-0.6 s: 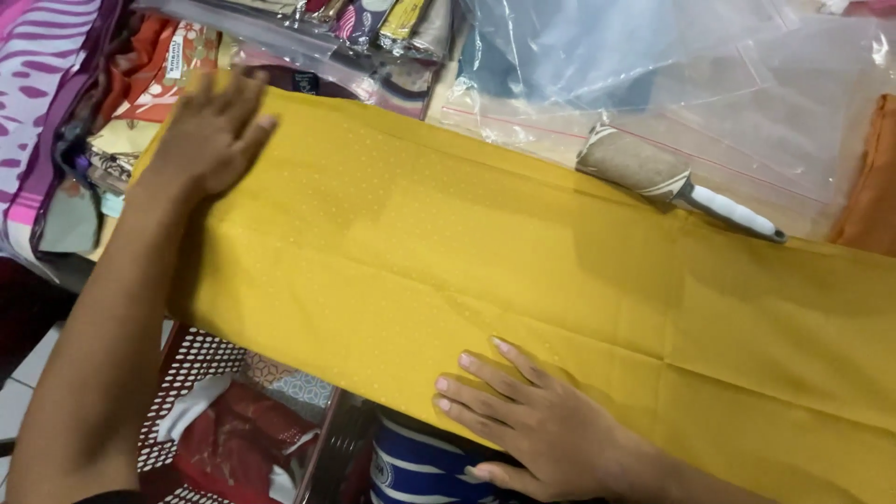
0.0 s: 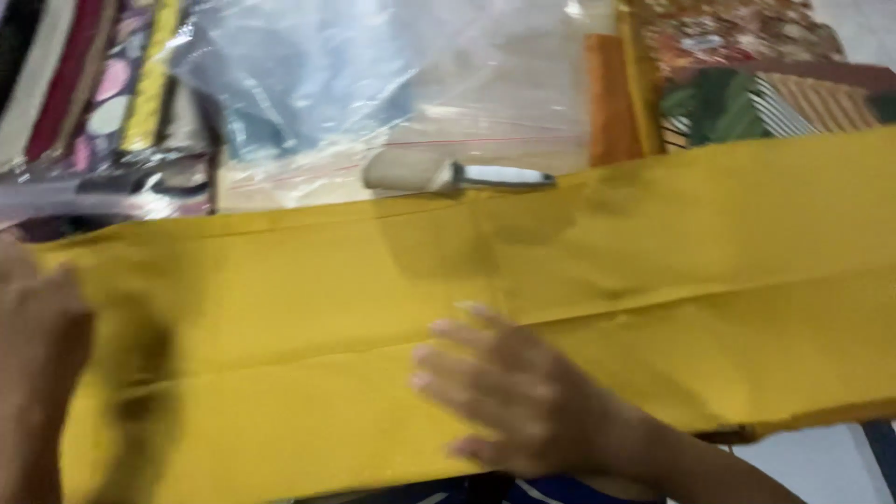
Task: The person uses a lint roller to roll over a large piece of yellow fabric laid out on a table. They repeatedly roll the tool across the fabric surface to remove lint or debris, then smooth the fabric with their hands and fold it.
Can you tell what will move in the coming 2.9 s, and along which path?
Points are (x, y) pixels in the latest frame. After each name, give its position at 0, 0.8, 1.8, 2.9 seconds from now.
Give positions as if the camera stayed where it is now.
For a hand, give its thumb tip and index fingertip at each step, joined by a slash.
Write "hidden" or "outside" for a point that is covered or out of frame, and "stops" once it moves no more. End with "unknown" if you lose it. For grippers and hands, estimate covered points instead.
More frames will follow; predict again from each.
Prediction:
large yellow fabric: (490, 294) (647, 276) (660, 248) (624, 256)
left hand: (70, 288)/(62, 293) (809, 187)/(817, 139) (840, 79)/(813, 53) (767, 100)/(763, 94)
right hand: (450, 447)/(421, 384) outside outside outside

